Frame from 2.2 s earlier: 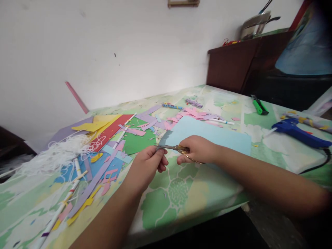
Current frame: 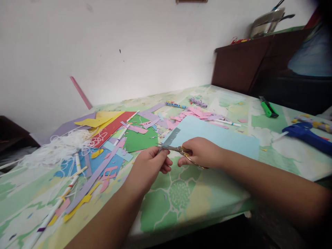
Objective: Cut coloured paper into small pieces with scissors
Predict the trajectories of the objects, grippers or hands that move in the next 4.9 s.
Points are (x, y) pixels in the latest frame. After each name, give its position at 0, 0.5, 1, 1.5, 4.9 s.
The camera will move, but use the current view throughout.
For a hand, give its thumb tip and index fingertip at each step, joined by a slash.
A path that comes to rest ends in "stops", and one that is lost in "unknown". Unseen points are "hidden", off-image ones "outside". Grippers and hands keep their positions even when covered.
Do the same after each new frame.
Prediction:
gold-handled scissors: (180, 149) (180, 151) (180, 152) (180, 149) (183, 142)
light blue paper strip: (171, 138) (169, 138) (169, 139) (169, 138) (171, 131)
left hand: (170, 151)/(171, 157) (169, 151)/(171, 155) (169, 153)/(170, 161) (170, 152)/(172, 157) (161, 149)/(159, 146)
right hand: (178, 164)/(191, 158) (178, 165)/(189, 159) (179, 166)/(187, 160) (178, 165)/(188, 158) (180, 155)/(189, 149)

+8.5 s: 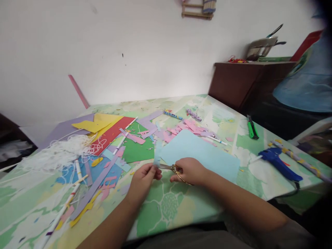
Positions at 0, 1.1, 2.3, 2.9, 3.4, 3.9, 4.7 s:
light blue paper strip: (158, 156) (163, 155) (160, 154) (163, 157) (165, 164) (162, 172) (165, 161)
left hand: (157, 165)/(159, 169) (159, 168)/(161, 174) (158, 168)/(159, 173) (159, 169)/(161, 174) (160, 169)/(162, 174) (161, 171)/(162, 178) (157, 171)/(156, 170)

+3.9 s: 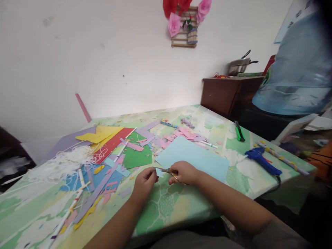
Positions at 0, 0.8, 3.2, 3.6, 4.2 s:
gold-handled scissors: (169, 171) (170, 172) outside outside outside
light blue paper strip: (159, 172) (161, 162) hidden (155, 145) (155, 145)
large light blue paper sheet: (192, 158) (192, 158) (192, 158) (192, 158) (202, 186)
left hand: (157, 171)/(159, 178) (154, 171)/(154, 171) unknown
right hand: (167, 184)/(175, 177) (168, 184)/(176, 177) outside (258, 246)/(260, 241) outside

